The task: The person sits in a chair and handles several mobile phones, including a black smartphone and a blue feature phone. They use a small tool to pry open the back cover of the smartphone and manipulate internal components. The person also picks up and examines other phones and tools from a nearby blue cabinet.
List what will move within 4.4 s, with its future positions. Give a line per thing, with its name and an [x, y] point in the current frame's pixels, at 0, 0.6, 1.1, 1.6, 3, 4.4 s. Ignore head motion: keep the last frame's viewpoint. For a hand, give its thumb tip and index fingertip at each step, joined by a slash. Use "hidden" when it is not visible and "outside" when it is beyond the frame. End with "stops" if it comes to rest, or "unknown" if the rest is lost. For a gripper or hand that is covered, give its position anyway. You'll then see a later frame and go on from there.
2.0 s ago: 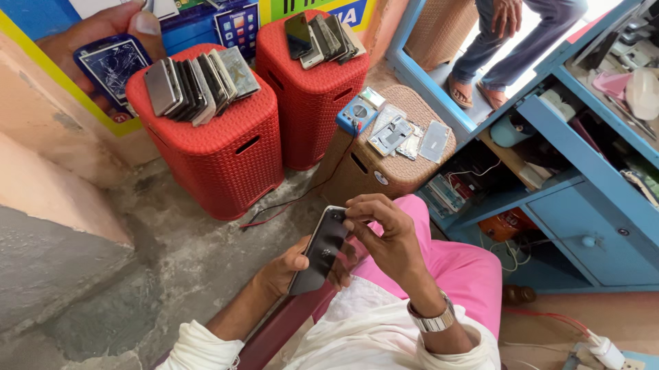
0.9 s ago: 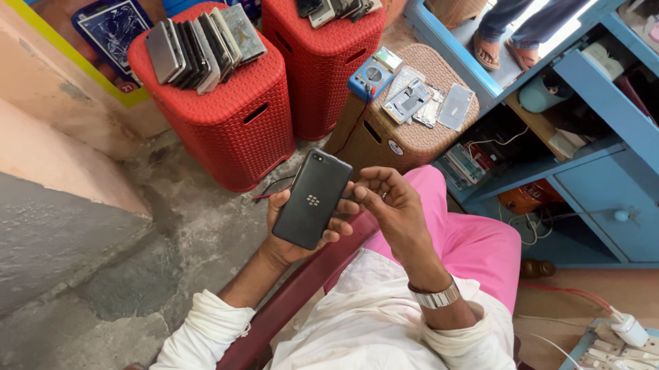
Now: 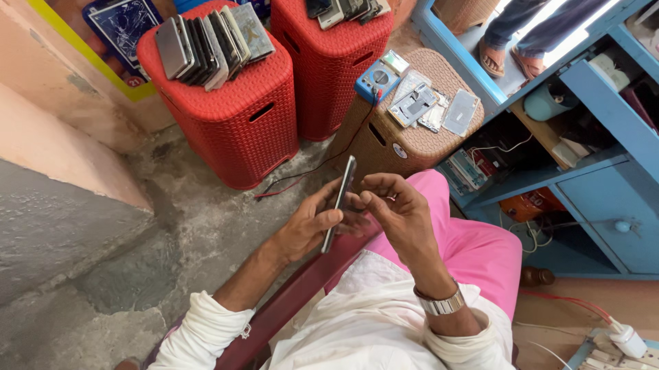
black BlackBerry smartphone: [339, 205] [330, 186] [331, 189] [333, 192] [315, 224] [316, 210]
black phone back cover: hidden hidden hidden hidden [315, 225] [316, 211]
left hand: [336, 213]/[354, 180] [336, 189]/[335, 170] [352, 204]/[323, 153] [352, 211]/[323, 157] [287, 234]/[347, 216] [287, 206]/[354, 197]
right hand: [367, 197]/[367, 181] [347, 234]/[344, 211] [353, 232]/[343, 215] [350, 236]/[340, 223] [345, 209]/[353, 194] [362, 192]/[367, 171]

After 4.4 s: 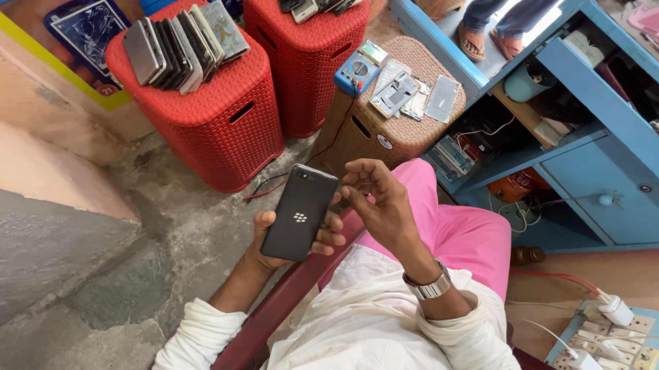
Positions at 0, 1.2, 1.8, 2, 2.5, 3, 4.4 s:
black BlackBerry smartphone: [300, 213] [321, 187] [348, 208] [361, 213] [365, 215] [368, 215] [351, 221]
left hand: [268, 211]/[338, 196] [341, 218]/[294, 154] [328, 200]/[342, 182] [356, 207]/[343, 167] [355, 191]/[354, 164] [359, 203]/[353, 167] [330, 250]/[346, 177]
right hand: [345, 191]/[349, 169] [346, 212]/[333, 190] [373, 196]/[353, 194] [384, 188]/[369, 202] [379, 220]/[353, 213] [378, 224]/[358, 216] [393, 225]/[367, 210]

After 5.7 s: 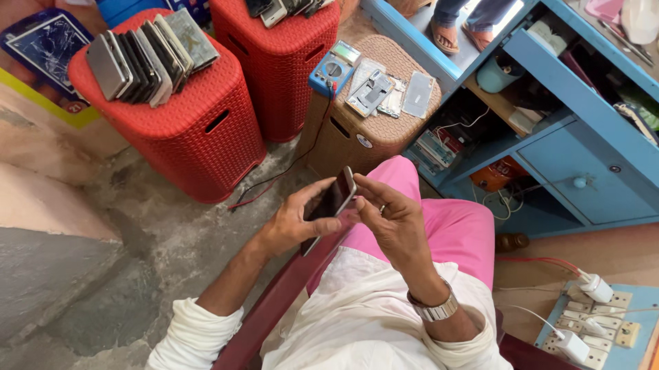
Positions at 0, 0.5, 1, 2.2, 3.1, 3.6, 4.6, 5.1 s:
black BlackBerry smartphone: [328, 210] [316, 222] [315, 224] [309, 218] [305, 230] stops
black phone back cover: hidden [317, 225] [316, 227] [310, 219] [306, 232] stops
left hand: [336, 227]/[341, 181] [317, 206]/[343, 222] [318, 210]/[342, 228] [294, 194]/[339, 218] [299, 219]/[337, 225] [308, 223]/[342, 223] [316, 219]/[346, 212] [313, 222]/[348, 212]
right hand: [360, 202]/[355, 178] [348, 210]/[353, 187] [345, 214]/[353, 196] [347, 205]/[359, 180] [338, 217]/[351, 197] [338, 224]/[347, 209] [330, 227]/[347, 206] [328, 229]/[350, 200]

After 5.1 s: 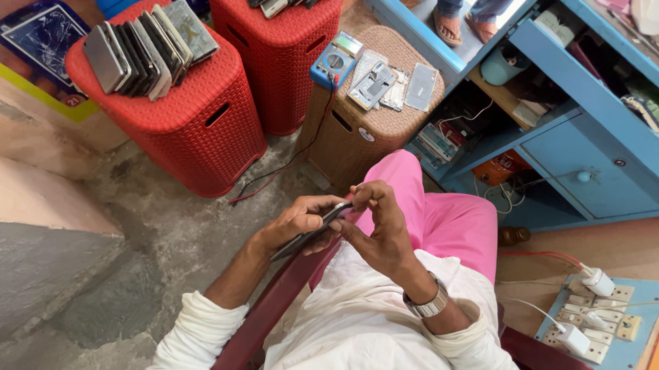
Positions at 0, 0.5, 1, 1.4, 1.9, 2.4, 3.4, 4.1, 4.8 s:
left hand: [319, 219]/[353, 208] [321, 224]/[346, 203] [300, 226]/[343, 207] [309, 234]/[341, 209] [304, 231]/[343, 213] [295, 233]/[342, 208] [328, 254]/[340, 191] [325, 259]/[344, 197] [326, 266]/[346, 204]
right hand: [333, 226]/[356, 197] [334, 221]/[349, 203] [333, 217]/[349, 199] [329, 228]/[340, 213] [327, 230]/[338, 213] [337, 220]/[355, 199] [348, 219]/[335, 206] [348, 232]/[333, 217] [346, 240]/[331, 223]

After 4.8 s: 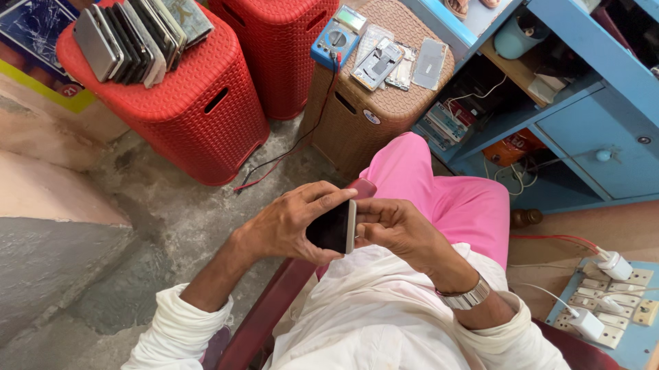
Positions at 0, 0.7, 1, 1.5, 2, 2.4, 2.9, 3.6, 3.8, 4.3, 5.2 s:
black BlackBerry smartphone: [332, 227] [334, 234] [333, 234] [332, 239] [331, 237] [333, 237] [331, 236] [329, 238] [315, 221] [297, 235] [289, 247]
left hand: [337, 256]/[356, 192] [338, 265]/[355, 200] [340, 264]/[355, 200] [334, 267]/[355, 205] [335, 268]/[354, 205] [336, 269]/[353, 205] [334, 267]/[351, 204] [336, 273]/[353, 208] [313, 246]/[342, 194] [291, 222]/[339, 200] [288, 227]/[331, 209]
right hand: [356, 229]/[339, 211] [355, 239]/[336, 219] [352, 238]/[337, 221] [355, 237]/[340, 224] [355, 241]/[335, 225] [355, 244]/[336, 228] [353, 235]/[336, 229] [342, 245]/[326, 240] [347, 233]/[348, 217] [321, 225]/[330, 195] [302, 247]/[316, 206]

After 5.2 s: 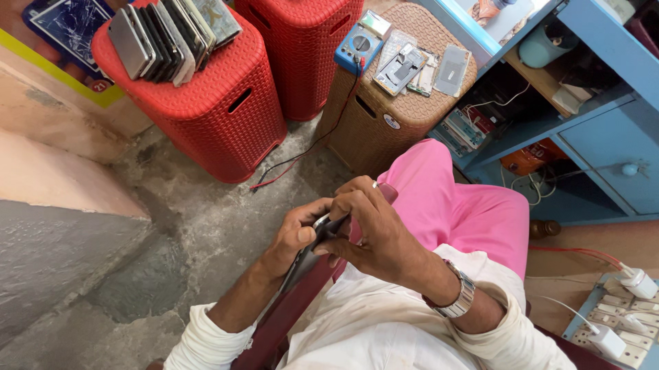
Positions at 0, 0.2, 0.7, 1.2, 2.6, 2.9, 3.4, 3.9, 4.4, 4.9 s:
black BlackBerry smartphone: [307, 252] [307, 254] [309, 259] [310, 265] [292, 220] [292, 206] [320, 173] [332, 148] [378, 158] [350, 167]
black phone back cover: [311, 253] [311, 255] [312, 260] [314, 266] [375, 275] [490, 99] [420, 66] stops
left hand: [307, 232]/[347, 215] [310, 233]/[349, 219] [317, 237]/[355, 232] [323, 237]/[360, 241] [264, 173]/[326, 179] [258, 162]/[321, 161] [281, 131]/[338, 126] [299, 118]/[325, 92] [286, 139]/[325, 133] [343, 165]/[352, 148]
right hand: [319, 253]/[336, 212] [321, 255]/[339, 216] [325, 261]/[350, 225] [332, 259]/[350, 227] [427, 267]/[427, 255] [531, 100]/[542, 92] [422, 86]/[424, 83] [405, 98]/[406, 90] [416, 133]/[403, 137] [450, 107]/[427, 122]

